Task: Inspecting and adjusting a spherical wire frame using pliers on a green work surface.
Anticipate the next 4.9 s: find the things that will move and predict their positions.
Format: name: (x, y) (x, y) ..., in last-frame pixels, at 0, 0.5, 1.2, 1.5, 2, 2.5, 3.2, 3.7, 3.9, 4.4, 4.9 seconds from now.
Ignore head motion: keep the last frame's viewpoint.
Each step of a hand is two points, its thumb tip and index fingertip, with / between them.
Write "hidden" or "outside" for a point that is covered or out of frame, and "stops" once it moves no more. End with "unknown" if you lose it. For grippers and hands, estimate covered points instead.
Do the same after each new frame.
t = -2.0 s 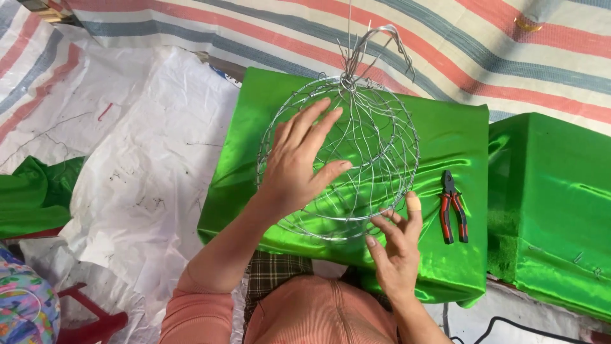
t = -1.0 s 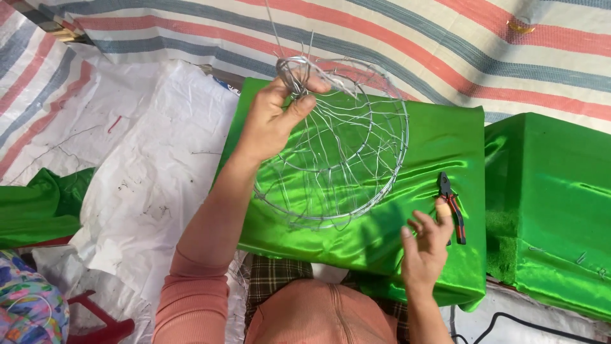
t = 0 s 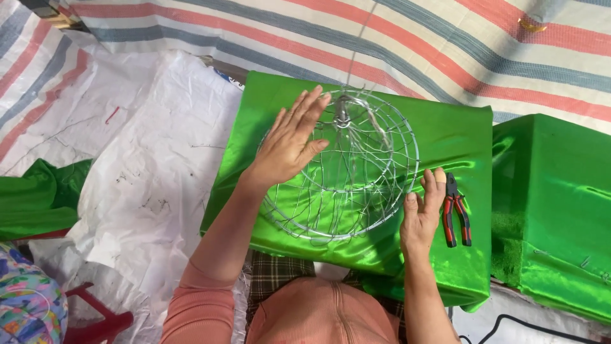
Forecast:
spherical silver wire frame: (339, 162) (337, 162) (337, 163) (329, 162) (340, 160) (336, 132) (340, 128) stops
left hand: (328, 142)/(327, 96) (319, 141)/(330, 100) (316, 145)/(330, 102) (309, 143)/(300, 82) (372, 132)/(374, 123) (363, 63)/(356, 62) (299, 124)/(291, 98) (285, 205)/(281, 191) (290, 200)/(289, 186) (300, 208)/(301, 192) (272, 200)/(282, 191)
right hand: (411, 193)/(428, 171) (375, 176)/(403, 140) (323, 133)/(330, 106) (358, 147)/(387, 107) (437, 186)/(451, 170) (448, 195)/(463, 180) (374, 220)/(384, 202) (345, 234)/(345, 215) (343, 238)/(342, 221) (352, 234)/(349, 219) (341, 236)/(338, 219)

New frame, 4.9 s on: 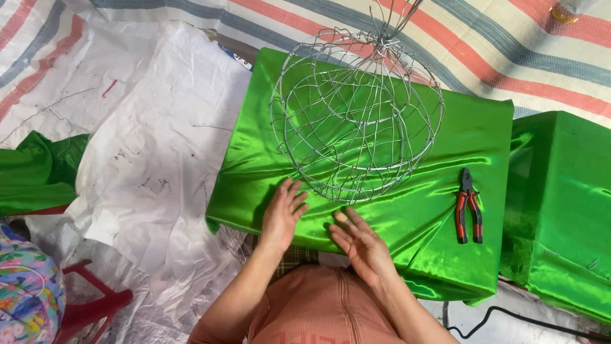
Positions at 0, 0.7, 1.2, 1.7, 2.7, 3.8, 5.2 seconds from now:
spherical silver wire frame: (358, 117) (358, 117) (358, 117) (358, 117) (369, 102) (391, 140) (387, 146)
left hand: (282, 187)/(291, 178) (273, 166)/(281, 158) (282, 249)/(280, 233) outside/(283, 325) (298, 193)/(288, 166) (312, 200)/(305, 177) (317, 199)/(306, 182)
right hand: (352, 228)/(348, 209) (355, 229)/(363, 205) (351, 225)/(360, 203) (366, 214)/(374, 195) (390, 173)/(394, 154) (443, 211)/(438, 200) (433, 217)/(428, 206)

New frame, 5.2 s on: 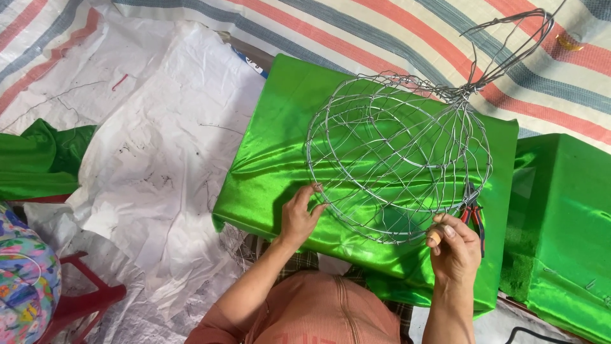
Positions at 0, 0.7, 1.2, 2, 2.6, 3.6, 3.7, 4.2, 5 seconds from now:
left hand: (327, 204)/(317, 186) (330, 204)/(316, 186) (335, 210)/(314, 182) (331, 216)/(307, 184) (342, 213)/(310, 179) (329, 221)/(316, 187) (324, 221)/(313, 189) (350, 227)/(324, 192) (339, 220)/(321, 199)
right hand: (443, 228)/(437, 217) (452, 226)/(444, 214) (450, 227)/(443, 216) (455, 230)/(444, 218) (466, 228)/(455, 216) (461, 225)/(454, 218) (459, 225)/(450, 219) (426, 254)/(445, 242) (369, 268)/(368, 259)

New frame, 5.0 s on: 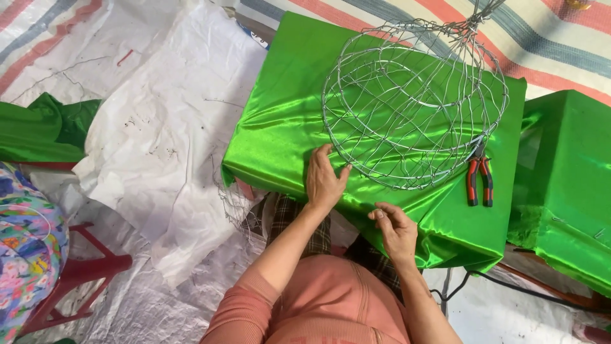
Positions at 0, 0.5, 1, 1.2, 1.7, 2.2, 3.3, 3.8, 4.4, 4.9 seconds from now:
spherical silver wire frame: (414, 107) (418, 102) (425, 96) (413, 92) (430, 102) (430, 107) (433, 109) (437, 99) (434, 107) (433, 105)
left hand: (348, 167)/(330, 146) (357, 165)/(359, 167) (375, 166)/(374, 170) (366, 168)/(366, 169) (365, 166)/(366, 169) (369, 173)/(369, 176) (334, 163)/(335, 158) (342, 133)/(350, 116) (350, 146)/(347, 127) (353, 146)/(349, 127)
right hand: (378, 212)/(376, 203) (374, 216)/(375, 200) (381, 171)/(372, 162) (379, 154)/(357, 143) (381, 165)/(371, 156) (372, 168)/(373, 161) (392, 168)/(386, 150) (378, 173)/(386, 150) (378, 175)/(376, 155) (407, 192)/(402, 177)

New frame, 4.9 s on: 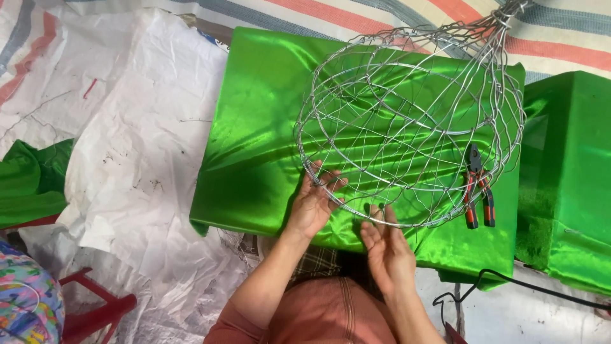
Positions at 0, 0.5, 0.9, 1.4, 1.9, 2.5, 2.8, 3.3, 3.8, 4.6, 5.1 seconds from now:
spherical silver wire frame: (411, 126) (412, 126) (410, 126) (414, 123) (414, 124) (423, 122) (425, 125) (425, 126) (424, 128) (423, 130) (423, 135)
left hand: (325, 186)/(320, 162) (324, 189)/(319, 162) (323, 189)/(319, 159) (326, 189)/(319, 159) (342, 202)/(343, 180) (370, 184)/(375, 181) (370, 185)/(376, 184) (373, 187)/(379, 186) (360, 225)/(362, 180) (348, 216)/(336, 179) (327, 204)/(323, 171)
right hand: (393, 226)/(387, 206) (398, 201)/(383, 189) (397, 196)/(382, 188) (400, 205)/(396, 187) (400, 204)/(394, 188) (417, 201)/(409, 200) (425, 205)/(418, 204) (410, 203)/(401, 202) (408, 207)/(397, 200) (403, 223)/(396, 203) (398, 229)/(400, 210)

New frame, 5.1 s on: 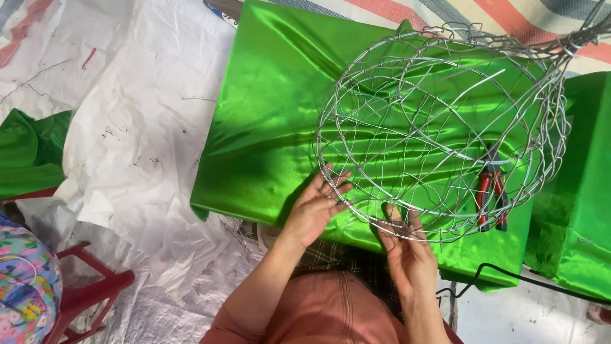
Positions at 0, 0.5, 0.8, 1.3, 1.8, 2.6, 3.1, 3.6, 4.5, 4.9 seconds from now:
spherical silver wire frame: (442, 134) (430, 137) (428, 137) (427, 136) (428, 137) (431, 139) stops
left hand: (334, 200)/(332, 164) (318, 198)/(307, 159) (315, 197)/(300, 157) (297, 125)/(297, 107) (304, 132)/(311, 111) (332, 141)/(321, 123) (330, 127)/(307, 136) (310, 165)/(308, 144) (306, 158)/(306, 136) (334, 223)/(321, 205)
right hand: (406, 230)/(409, 211) (387, 261)/(382, 238) (383, 268)/(383, 235) (369, 256)/(362, 233) (355, 254)/(352, 233) (354, 247)/(362, 220) (353, 241)/(347, 229) (352, 237)/(347, 226) (358, 264)/(364, 236) (354, 269)/(368, 229)

